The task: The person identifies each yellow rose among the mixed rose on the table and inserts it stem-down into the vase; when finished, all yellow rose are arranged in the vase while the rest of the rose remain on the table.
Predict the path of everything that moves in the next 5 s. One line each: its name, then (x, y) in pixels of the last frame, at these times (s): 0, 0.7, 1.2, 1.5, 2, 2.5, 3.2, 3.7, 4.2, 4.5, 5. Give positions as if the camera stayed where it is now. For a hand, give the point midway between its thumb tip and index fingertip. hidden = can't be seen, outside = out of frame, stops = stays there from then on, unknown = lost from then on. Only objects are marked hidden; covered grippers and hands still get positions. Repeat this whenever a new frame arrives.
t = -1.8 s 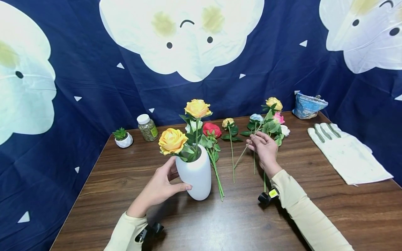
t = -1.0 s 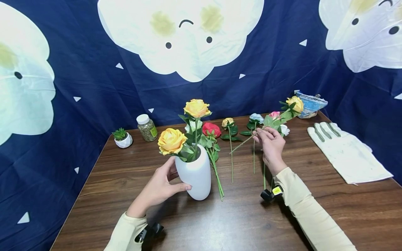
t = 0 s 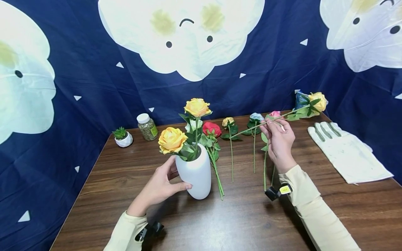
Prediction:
yellow rose with light green leaves: (294, 112) (295, 105) (297, 102) (295, 102) (297, 101) (296, 102) (292, 104) (292, 108) (285, 103) (270, 102) (251, 91)
right hand: (266, 120) (266, 115) (265, 116) (262, 117) (263, 118) (261, 118) (256, 122) (252, 126) (242, 125) (232, 126) (218, 126)

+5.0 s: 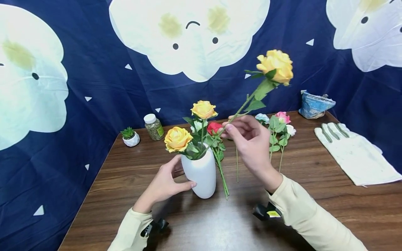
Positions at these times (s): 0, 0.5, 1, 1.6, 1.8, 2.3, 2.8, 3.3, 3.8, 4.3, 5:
yellow rose with light green leaves: (256, 92) (244, 86) (228, 102) (220, 115) (218, 121) stops
right hand: (223, 126) (216, 126) (204, 139) (201, 146) (204, 147) (258, 125) (258, 126) (250, 134) (238, 140) (237, 143) (233, 145)

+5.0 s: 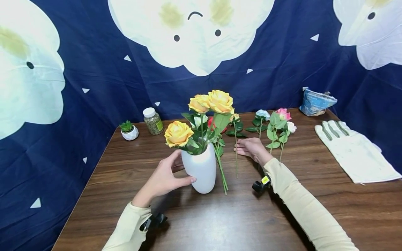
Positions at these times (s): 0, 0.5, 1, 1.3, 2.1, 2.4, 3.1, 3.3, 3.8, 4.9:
yellow rose with dark green leaves: (236, 130) (236, 130) (236, 132) (241, 131) (250, 124) (254, 125) (259, 127) (265, 127) (284, 124) (281, 119)
right hand: (233, 142) (232, 142) (232, 144) (233, 145) (239, 143) (242, 145) (249, 146) (253, 144) (266, 138) (262, 128)

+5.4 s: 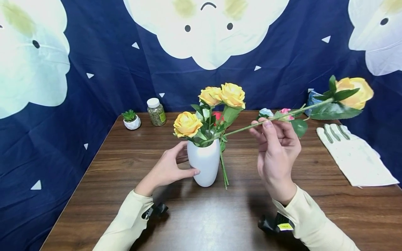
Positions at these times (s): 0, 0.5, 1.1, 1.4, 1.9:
yellow rose with dark green leaves: (314, 106) (291, 106) (267, 99) (244, 103) (235, 102)
right hand: (261, 120) (239, 126) (227, 125) (212, 133) (208, 134)

